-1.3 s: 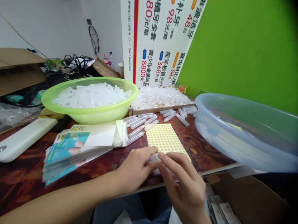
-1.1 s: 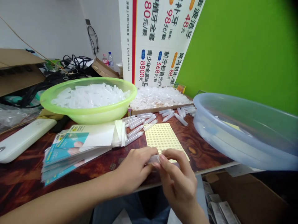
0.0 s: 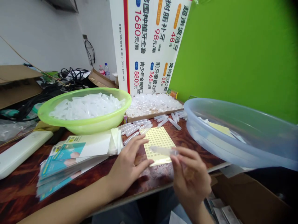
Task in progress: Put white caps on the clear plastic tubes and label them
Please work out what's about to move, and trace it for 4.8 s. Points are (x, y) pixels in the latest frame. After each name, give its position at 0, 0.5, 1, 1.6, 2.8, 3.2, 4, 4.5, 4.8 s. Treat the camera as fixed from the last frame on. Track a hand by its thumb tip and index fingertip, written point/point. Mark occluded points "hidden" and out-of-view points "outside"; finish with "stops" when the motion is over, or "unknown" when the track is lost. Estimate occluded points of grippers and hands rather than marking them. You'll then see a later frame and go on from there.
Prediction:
clear plastic tube: (164, 151) (160, 118) hidden hidden hidden hidden hidden hidden hidden
pair of capped clear tubes: hidden hidden (148, 132) (154, 123) (141, 145) (152, 168) (151, 155) (156, 159) (156, 158)
left hand: (151, 158)/(150, 143) (158, 186)/(160, 189) (157, 183)/(158, 185) (152, 171)/(157, 170) (161, 183)/(153, 180) (163, 179)/(163, 156) (156, 161)/(157, 153) (160, 163)/(162, 159) (161, 163)/(162, 162)
right hand: (174, 158)/(176, 159) (163, 124)/(157, 121) (152, 131)/(145, 130) (152, 122)/(150, 124) (145, 145)/(145, 146) (149, 176)/(145, 165) (180, 155)/(179, 156) (180, 153)/(178, 154) (178, 151)/(178, 155)

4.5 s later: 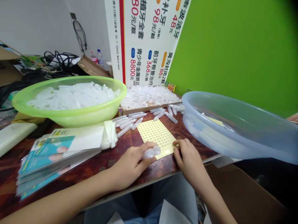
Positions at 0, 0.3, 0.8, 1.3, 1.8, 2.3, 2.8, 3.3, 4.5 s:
yellow sticker sheet: (157, 137) (157, 136) (164, 131) (159, 139) stops
pair of capped clear tubes: (152, 152) (151, 151) (153, 150) (154, 157) (154, 158) (153, 159) (153, 161) (151, 158) (153, 154)
left hand: (156, 156)/(158, 152) (157, 156)/(158, 155) (157, 157)/(159, 157) (157, 161)/(162, 154) (157, 162)/(165, 155) (155, 163)/(162, 154) (154, 165)/(163, 158) (156, 162)/(163, 153) (156, 159)/(160, 156)
right hand: (176, 146)/(173, 147) (173, 144)/(173, 147) (181, 143)/(179, 148) (173, 150)/(174, 156) (167, 150)/(167, 160) (166, 153)/(167, 162) (165, 154)/(167, 152) (163, 161)/(160, 156) (179, 152)/(179, 153)

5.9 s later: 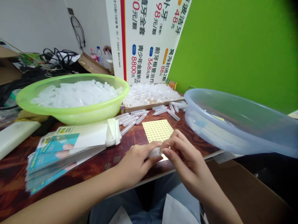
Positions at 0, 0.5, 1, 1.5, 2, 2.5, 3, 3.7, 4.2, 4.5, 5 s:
pair of capped clear tubes: (156, 152) (156, 153) (158, 151) (160, 153) (169, 162) (178, 104) hidden hidden hidden hidden hidden
clear plastic tube: hidden hidden hidden hidden hidden hidden (146, 113) (129, 93) (134, 109) (137, 116) (147, 127)
small white cap: hidden hidden hidden hidden hidden hidden hidden (147, 93) (153, 109) (157, 115) (158, 127)
left hand: (163, 155)/(167, 147) (162, 157)/(167, 146) (157, 157)/(165, 146) (158, 159)/(165, 148) (168, 170)/(172, 159) (179, 106)/(176, 102) (150, 119)/(147, 113) (125, 94)/(125, 97) (126, 110)/(132, 111) (129, 114)/(134, 118) (143, 125)/(147, 126)
right hand: (167, 148)/(164, 156) (166, 152)/(161, 154) (162, 163)/(158, 151) (162, 158)/(161, 168) (166, 169)/(168, 168) (182, 149)/(180, 149) (171, 114)/(168, 115) (146, 95)/(146, 95) (154, 115)/(154, 108) (158, 122)/(158, 115) (160, 124)/(153, 131)

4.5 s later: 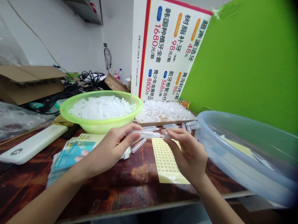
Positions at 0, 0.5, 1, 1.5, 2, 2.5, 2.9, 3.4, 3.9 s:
clear plastic tube: (148, 134) (157, 146) (156, 142) (155, 149) (158, 155) (168, 206) (167, 173) (184, 159) (182, 153)
small white cap: (167, 136) (167, 148) (168, 144) (168, 151) (170, 161) (176, 207) (179, 184) (187, 159) (183, 151)
left hand: (142, 132)/(145, 135) (152, 144)/(156, 145) (153, 143)/(155, 146) (155, 147)/(154, 153) (158, 143)/(156, 147) (178, 222)/(152, 210) (176, 181)/(172, 178) (195, 165)/(190, 161) (191, 158)/(185, 156)
right hand: (167, 143)/(168, 137) (170, 145)/(162, 151) (167, 151)/(165, 146) (170, 154)/(168, 157) (169, 165)/(168, 156) (176, 190)/(171, 214) (202, 180)/(199, 176) (200, 180)/(195, 176) (198, 175)/(195, 173)

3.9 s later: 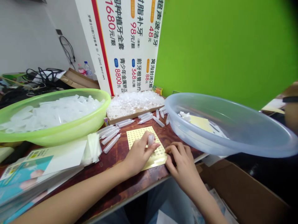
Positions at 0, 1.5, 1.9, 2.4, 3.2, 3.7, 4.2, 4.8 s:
clear plastic tube: (150, 141) (156, 146) (156, 147) (156, 148) (153, 125) hidden hidden hidden
small white cap: (151, 138) (158, 145) hidden hidden hidden hidden hidden hidden
bunch of clear plastic tubes: hidden hidden hidden hidden hidden (123, 123) (119, 129) (109, 137)
left hand: (158, 143)/(154, 143) (161, 149)/(163, 135) (161, 150)/(163, 136) (159, 151)/(164, 137) (152, 137)/(145, 119) (147, 161)/(145, 162) (94, 127)/(117, 133) (117, 142)/(117, 140)
right hand: (169, 155)/(166, 154) (162, 139)/(164, 148) (160, 142)/(163, 146) (161, 153)/(155, 147) (156, 127)/(151, 124) (132, 121)/(127, 120) (124, 123)/(115, 122) (133, 106)/(133, 100)

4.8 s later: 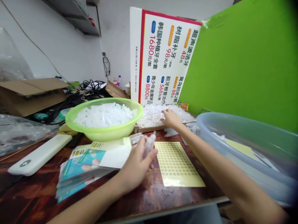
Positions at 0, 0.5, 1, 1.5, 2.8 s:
bunch of clear plastic tubes: (149, 144) (175, 174) (172, 176) (173, 183) (137, 138)
left hand: (158, 150)/(155, 147) (171, 181)/(176, 170) (177, 184)/(176, 175) (178, 191)/(177, 179) (146, 141)/(145, 142)

